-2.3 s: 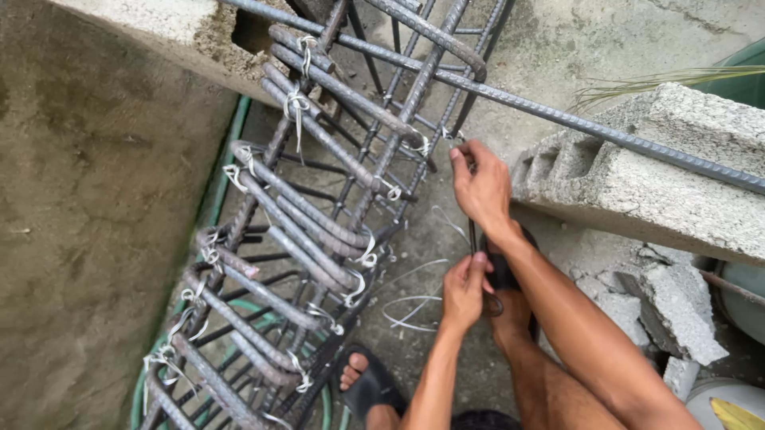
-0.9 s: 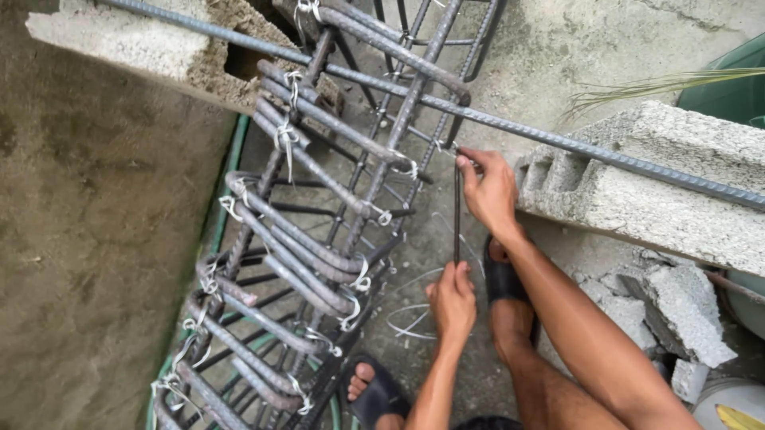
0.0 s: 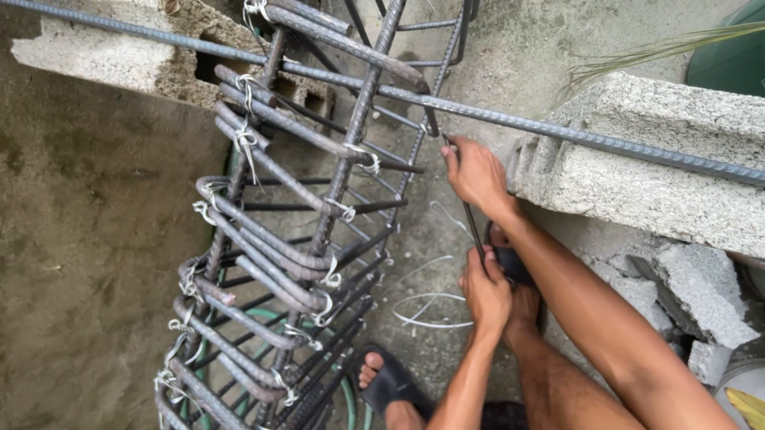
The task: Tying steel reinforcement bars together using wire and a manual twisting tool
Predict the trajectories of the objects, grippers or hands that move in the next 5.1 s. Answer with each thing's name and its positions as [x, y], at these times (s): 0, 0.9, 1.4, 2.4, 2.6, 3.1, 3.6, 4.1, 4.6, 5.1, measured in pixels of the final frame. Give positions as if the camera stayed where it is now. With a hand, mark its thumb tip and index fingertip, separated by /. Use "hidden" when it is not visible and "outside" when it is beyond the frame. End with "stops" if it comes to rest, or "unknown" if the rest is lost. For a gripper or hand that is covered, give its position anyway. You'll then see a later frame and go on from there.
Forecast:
metal hook twisting tool with loop handle: [471, 222] [474, 229] [475, 233] [468, 230] [479, 226] [493, 235] [483, 237] [440, 226] [465, 230] [443, 231]
left hand: [489, 255]/[491, 249] [533, 256]/[537, 242] [488, 262]/[493, 263] [484, 269]/[496, 270] [512, 263]/[507, 260] [550, 283]/[520, 264] [527, 294]/[510, 289] [443, 295]/[442, 290] [491, 291]/[484, 289] [449, 299]/[450, 274]
right hand: [450, 151]/[450, 142] [450, 146]/[448, 133] [450, 151]/[456, 130] [444, 151]/[448, 142] [444, 150]/[447, 141] [448, 148]/[448, 142] [443, 148]/[444, 141] [444, 144]/[457, 147] [447, 151]/[454, 136] [444, 151]/[459, 160]

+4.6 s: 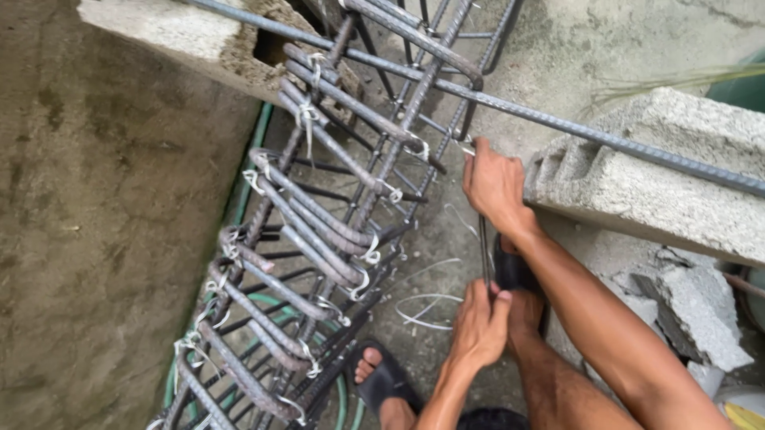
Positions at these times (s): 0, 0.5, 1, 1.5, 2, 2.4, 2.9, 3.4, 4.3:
metal hook twisting tool with loop handle: [483, 235] [460, 235] [474, 238] [476, 242] [482, 232] [484, 242] [496, 231] [496, 233] [488, 229]
short silver tie wire: [463, 145] [460, 147] [459, 142] [459, 144] [453, 130] [467, 174] [479, 242] [494, 260] [468, 229]
left hand: [503, 297]/[495, 296] [462, 302]/[464, 278] [481, 295]/[469, 266] [474, 299]/[458, 279] [468, 299]/[462, 286] [473, 269]/[469, 252] [475, 257]/[481, 247] [496, 282]/[503, 270] [461, 248]/[472, 243]
right hand: [472, 156]/[480, 143] [469, 156]/[482, 167] [458, 155]/[460, 163] [468, 161]/[469, 170] [471, 144]/[461, 154] [491, 207]/[477, 221] [502, 246]/[484, 269] [486, 252]/[494, 269] [489, 254]/[473, 250]

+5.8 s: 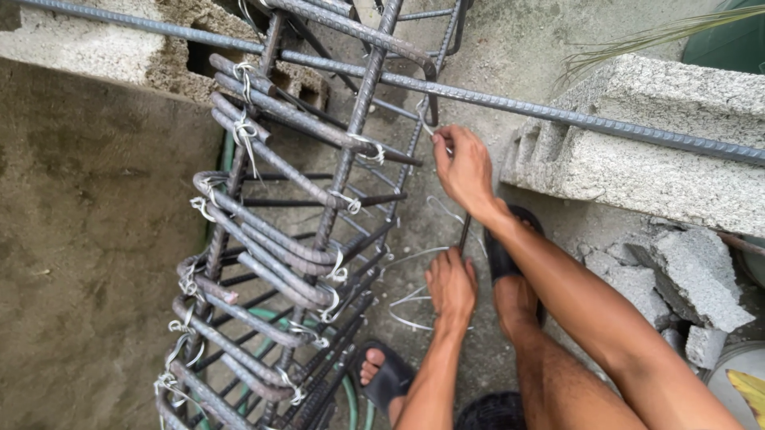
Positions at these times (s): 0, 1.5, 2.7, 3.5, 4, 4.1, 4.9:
metal hook twisting tool with loop handle: [465, 229] [460, 215] [450, 212] [440, 217] [437, 220] stops
left hand: [469, 261]/[459, 255] [456, 238]/[460, 232] [453, 249]/[466, 257] [446, 259]/[452, 259] [452, 285]/[455, 257] [445, 285]/[451, 254] [434, 292]/[450, 246]
right hand: [436, 141]/[436, 141] [442, 146]/[447, 151] [449, 134]/[452, 140] [453, 134]/[449, 133] [457, 129]/[452, 131] [457, 129]/[453, 130] [458, 134]/[449, 136]

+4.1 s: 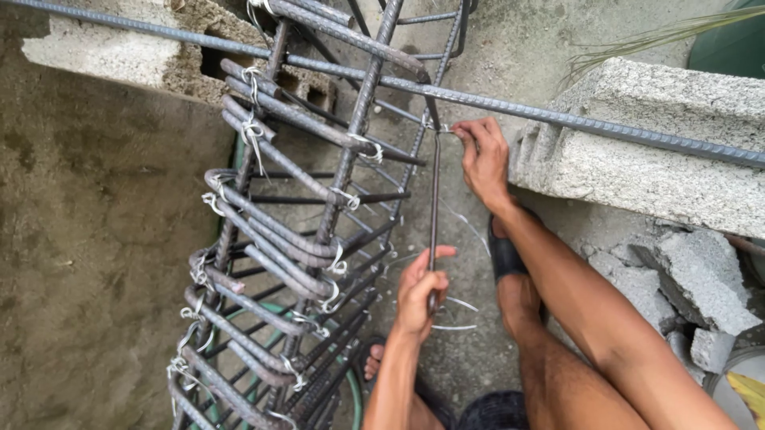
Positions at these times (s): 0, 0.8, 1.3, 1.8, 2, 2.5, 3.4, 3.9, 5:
metal hook twisting tool with loop handle: [434, 219] [436, 221] [436, 220] [450, 216] [456, 216] [447, 217] [445, 213] [460, 208] [485, 216]
left hand: [444, 283]/[451, 252] [434, 290]/[450, 245] [451, 281]/[455, 244] [486, 269]/[449, 255] [487, 273]/[458, 258] [457, 266]/[450, 247] [465, 281]/[460, 261] [462, 268]/[477, 257] [524, 283]/[511, 250]
right hand: [457, 130]/[453, 131] [458, 135]/[449, 136] [453, 143]/[444, 136] [452, 139]/[443, 133] [455, 141]/[446, 132] [443, 137]/[448, 142] [451, 132]/[444, 137] [453, 129]/[445, 137] [449, 133]/[438, 135]

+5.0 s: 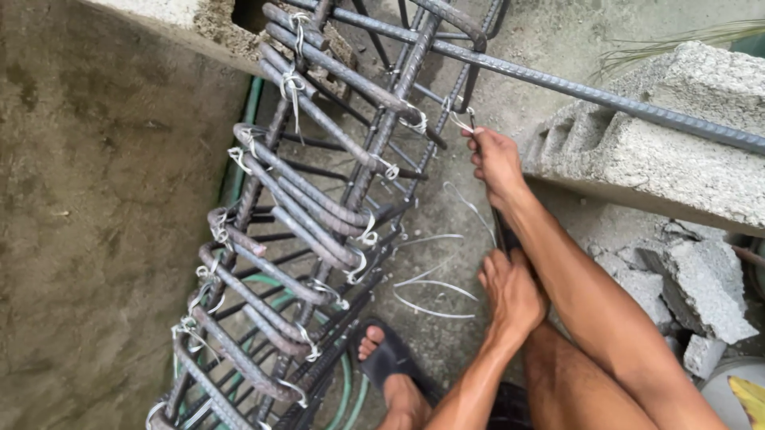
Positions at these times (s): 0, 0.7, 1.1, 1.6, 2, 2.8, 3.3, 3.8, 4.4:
metal hook twisting tool with loop handle: [496, 219] [494, 213] [490, 212] [496, 216] [495, 222] [518, 227] [513, 226] [508, 225] [521, 226]
left hand: [528, 289]/[518, 255] [540, 283]/[528, 286] [532, 281]/[518, 288] [545, 295]/[533, 284] [542, 294]/[530, 288] [551, 305]/[545, 270] [550, 291]/[540, 264] [543, 283]/[508, 249] [560, 296]/[519, 260]
right hand: [476, 130]/[463, 131] [476, 129]/[480, 116] [476, 125]/[478, 123] [466, 130]/[471, 132] [451, 133]/[464, 132] [468, 133]/[479, 121] [472, 131]/[476, 120] [475, 126]/[475, 123] [478, 126]/[480, 122]

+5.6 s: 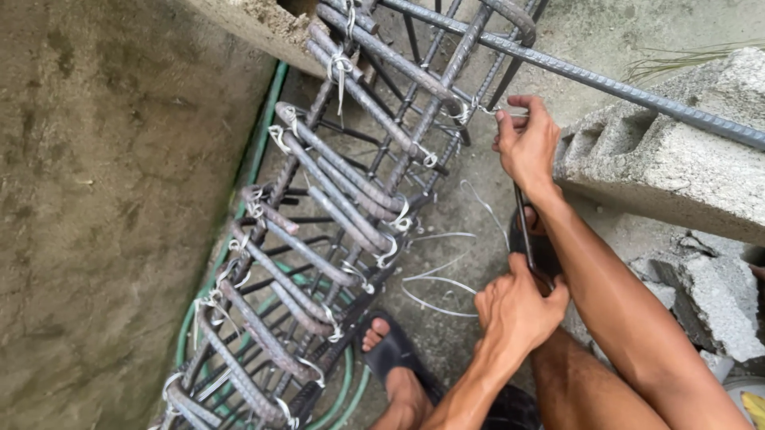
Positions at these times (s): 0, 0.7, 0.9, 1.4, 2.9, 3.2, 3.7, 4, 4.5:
metal hook twisting tool with loop handle: [520, 205] [538, 217] [532, 213] [517, 201] [512, 203] [509, 204] [504, 206] stops
short silver tie wire: [491, 111] [481, 111] [479, 111] [483, 109] [485, 106] [477, 108] stops
left hand: [562, 283]/[527, 276] [574, 291]/[562, 262] [565, 297]/[563, 263] [546, 293]/[541, 268] [513, 281]/[528, 267] [530, 271]/[507, 276] [490, 282]/[526, 265] [506, 283]/[522, 273] [515, 285]/[509, 261]
right hand: [501, 114]/[509, 101] [492, 115]/[495, 111] [490, 118]/[493, 110] [520, 104]/[487, 121] [508, 104]/[473, 111] [492, 112]/[489, 119] [491, 110]/[486, 116] [501, 114]/[490, 129] [482, 121]/[485, 116]

